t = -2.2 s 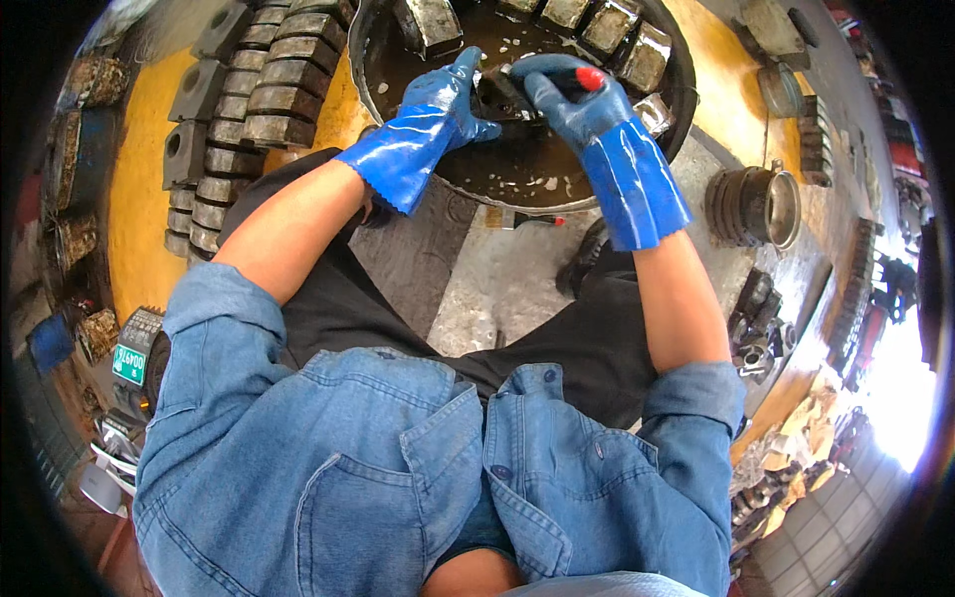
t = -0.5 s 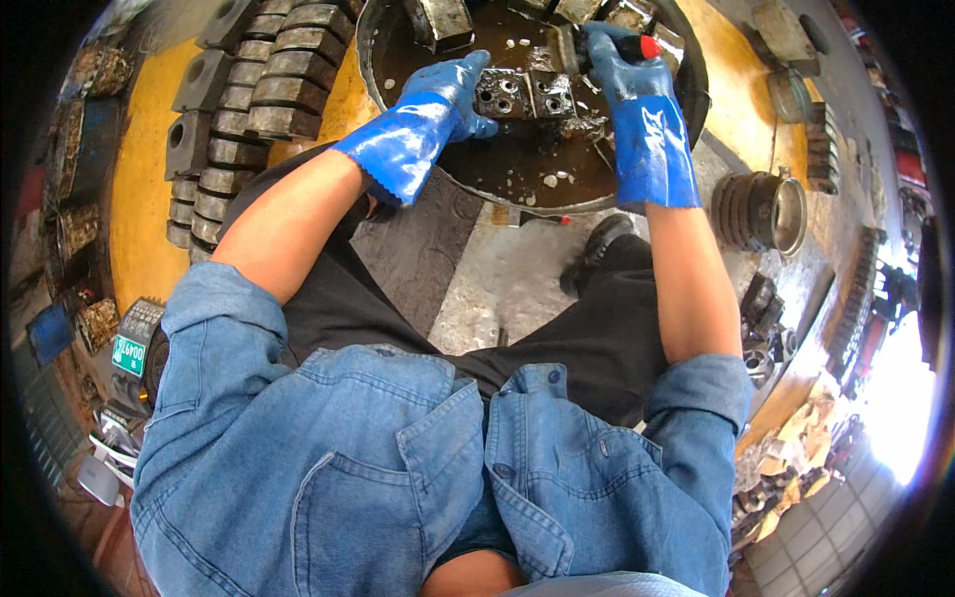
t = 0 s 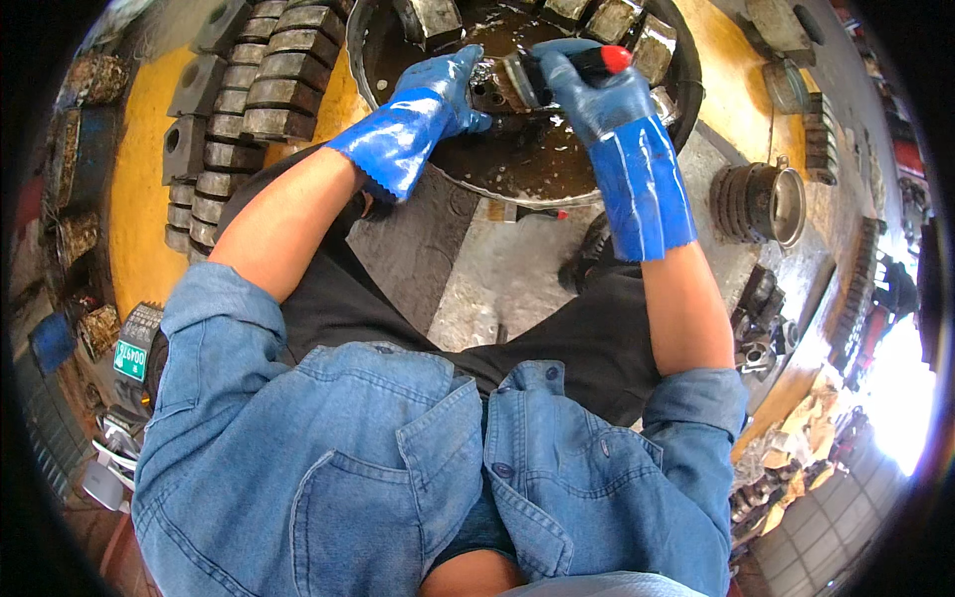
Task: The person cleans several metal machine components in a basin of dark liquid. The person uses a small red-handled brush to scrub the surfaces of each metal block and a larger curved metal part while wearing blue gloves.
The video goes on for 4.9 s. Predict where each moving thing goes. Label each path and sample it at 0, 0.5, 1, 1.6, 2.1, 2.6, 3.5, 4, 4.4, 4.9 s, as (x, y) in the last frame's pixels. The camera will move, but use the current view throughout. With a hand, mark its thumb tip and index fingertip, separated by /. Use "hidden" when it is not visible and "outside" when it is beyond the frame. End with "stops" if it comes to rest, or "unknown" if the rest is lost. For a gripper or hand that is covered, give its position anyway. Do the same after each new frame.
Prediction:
red-tipped black paintbrush: (549, 73) (560, 72) (556, 75) (575, 60) (571, 57) (548, 65) (581, 71) (547, 69) (550, 85) (553, 81)
curved metal block with drilled holes: (513, 90) (515, 88) (512, 88) (515, 90) (514, 90) (504, 92) (504, 90) (497, 88) (490, 87) (487, 88)
right hand: (545, 64)/(543, 58) (541, 64)/(539, 53) (548, 68)/(545, 58) (567, 45)/(564, 36) (566, 51)/(561, 42) (540, 51)/(539, 46) (564, 56)/(569, 71) (550, 40)/(552, 55) (548, 58)/(548, 66) (556, 55)/(558, 63)

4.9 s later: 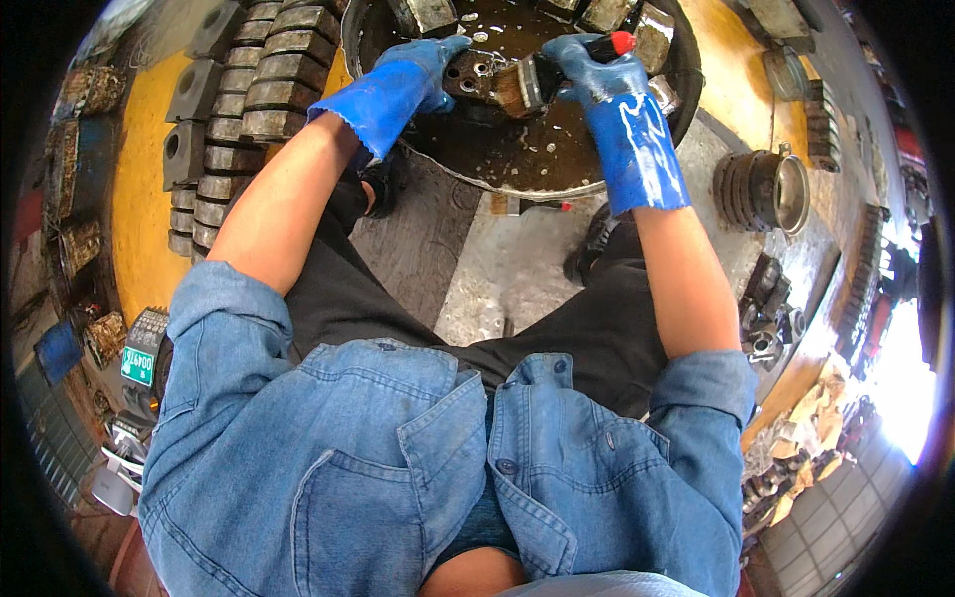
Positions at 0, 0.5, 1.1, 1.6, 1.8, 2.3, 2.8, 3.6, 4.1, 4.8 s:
red-tipped black paintbrush: (552, 72) (569, 62) (541, 61) (549, 40) (522, 50) (548, 39) (527, 63) (580, 65) (548, 73) (570, 87)
curved metal block with drilled holes: (486, 81) (489, 81) (484, 83) (482, 82) (482, 87) (491, 85) (492, 90) (489, 85) (471, 68) (461, 60)
left hand: (440, 101)/(464, 43) (427, 85)/(463, 36) (416, 67)/(439, 28) (413, 69)/(425, 35) (422, 67)/(427, 35) (457, 102)/(450, 46) (466, 103)/(456, 44) (459, 87)/(474, 34) (445, 47)/(461, 17) (489, 69)/(435, 39)
right hand: (555, 46)/(557, 54) (566, 41)/(567, 41) (531, 43)/(529, 36) (532, 28)/(528, 22) (505, 42)/(501, 29) (530, 29)/(523, 17) (517, 56)/(511, 44) (564, 52)/(560, 44) (554, 50)/(548, 53) (569, 60)/(566, 72)

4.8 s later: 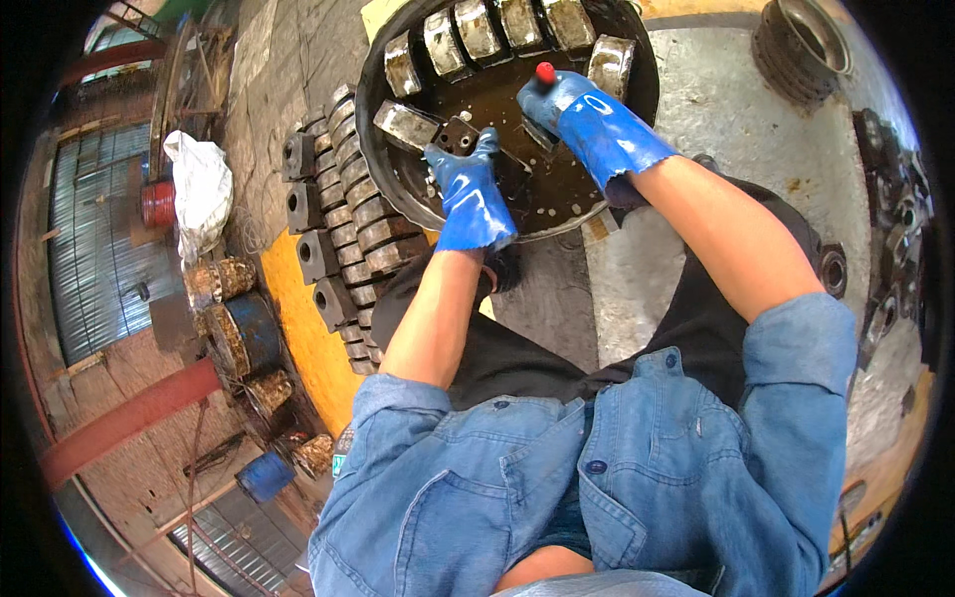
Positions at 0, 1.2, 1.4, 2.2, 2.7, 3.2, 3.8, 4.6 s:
red-tipped black paintbrush: (542, 113) (531, 130) (510, 142) (503, 182) (500, 163) (515, 161) (503, 174) (511, 163)
curved metal block with drilled holes: (469, 146) (462, 158) (455, 165) (464, 159) (467, 152) (462, 159) (469, 151) (468, 140)
left hand: (490, 140)/(441, 143) (470, 165)/(433, 138) (464, 173)/(426, 143) (471, 174)/(429, 139) (480, 171)/(433, 132) (471, 177)/(429, 141) (479, 171)/(436, 133) (481, 165)/(439, 130)
right hand: (517, 97)/(532, 102) (527, 116)/(528, 119) (512, 114)/(504, 123) (517, 194)/(496, 185) (497, 173)/(491, 167) (511, 135)/(503, 144) (501, 186)/(496, 179) (507, 182)/(500, 166)

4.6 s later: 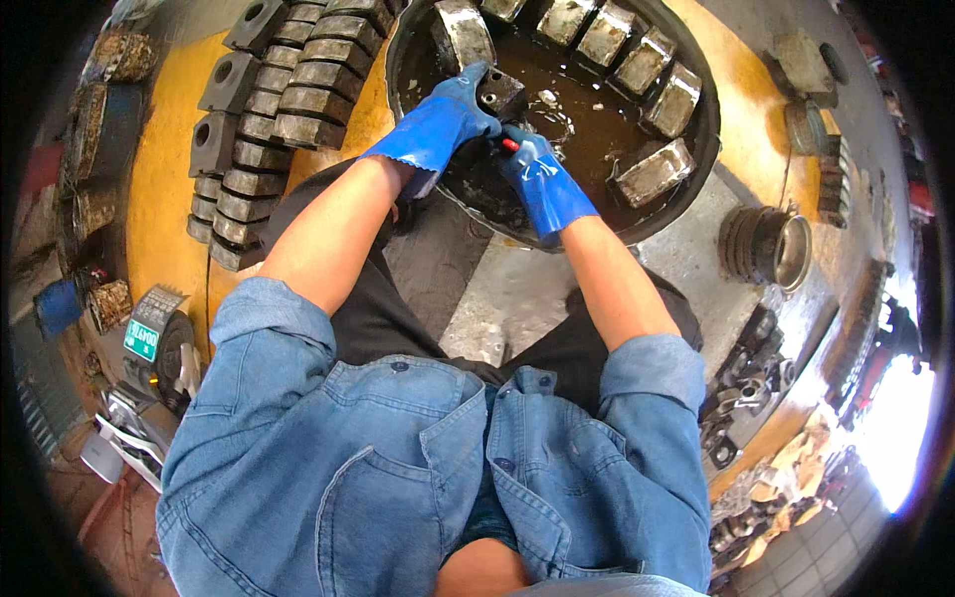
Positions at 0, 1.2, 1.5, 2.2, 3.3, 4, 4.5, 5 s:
red-tipped black paintbrush: (507, 143) (494, 177) (500, 173) (503, 169) (530, 148) (531, 141) (592, 100) (546, 121)
curved metal block with drilled holes: (501, 99) (501, 95) (506, 94) (505, 94) (505, 95) (510, 93) (525, 105) (526, 110)
left hand: (494, 129)/(482, 66) (499, 123)/(489, 65) (502, 123)/(491, 66) (497, 122)/(491, 66) (493, 125)/(489, 64) (506, 124)/(494, 70) (512, 140)/(502, 67) (516, 153)/(500, 78)
right hand: (492, 156)/(495, 137) (509, 167)/(490, 155) (509, 159)/(494, 138) (515, 166)/(498, 136) (510, 115)/(497, 122) (509, 145)/(510, 139) (572, 102)/(572, 86) (537, 125)/(540, 106)

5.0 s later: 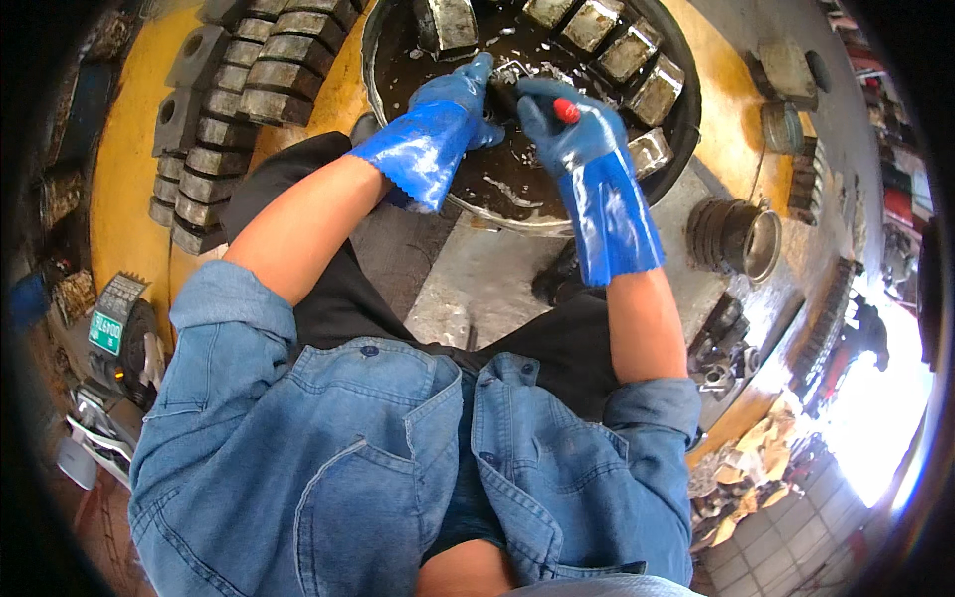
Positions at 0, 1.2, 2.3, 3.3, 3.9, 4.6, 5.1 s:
red-tipped black paintbrush: (531, 101) (614, 98) (664, 103) (657, 108) (661, 98) (643, 30) (638, 34)
curved metal block with drilled holes: (507, 90) (531, 81) (557, 68) (520, 66) (514, 81) (511, 93) (506, 92)
left hand: (494, 132)/(483, 57) (514, 115)/(502, 46) (573, 80)/(545, 10) (511, 107)/(490, 46) (472, 117)/(483, 44) (489, 139)/(478, 68) (478, 134)/(471, 68)
right hand: (522, 104)/(526, 85) (593, 91)/(598, 89) (633, 84)/(642, 90) (633, 97)/(636, 94) (645, 78)/(638, 86) (676, 52)/(662, 51) (696, 115)/(700, 120)

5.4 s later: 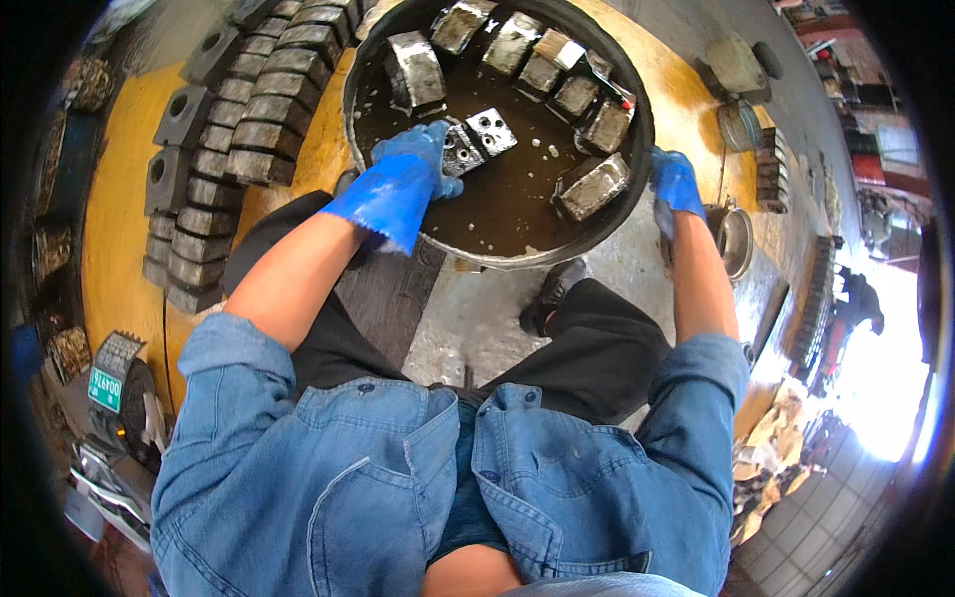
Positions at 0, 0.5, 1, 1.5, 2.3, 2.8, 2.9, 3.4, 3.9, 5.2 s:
thin bent metal rod: hidden (641, 137) (529, 130) (545, 154) (500, 153) (467, 152) (469, 152) (471, 156) (457, 168) (490, 148)
left hand: (454, 190)/(438, 128) (449, 179)/(438, 127) (480, 112)/(476, 110) (482, 138)/(474, 99) (444, 179)/(429, 138) (442, 171)/(432, 133) (450, 172)/(439, 134) (439, 177)/(428, 121) (441, 173)/(444, 116) (436, 172)/(440, 116)
right hand: (651, 149)/(647, 162) (694, 155)/(665, 148) (574, 156)/(552, 140) (548, 180)/(538, 169) (501, 161)/(493, 159) (476, 170)/(473, 169) (484, 173)/(480, 168) (470, 172)/(465, 188) (458, 185)/(456, 182) (494, 164)/(499, 167)

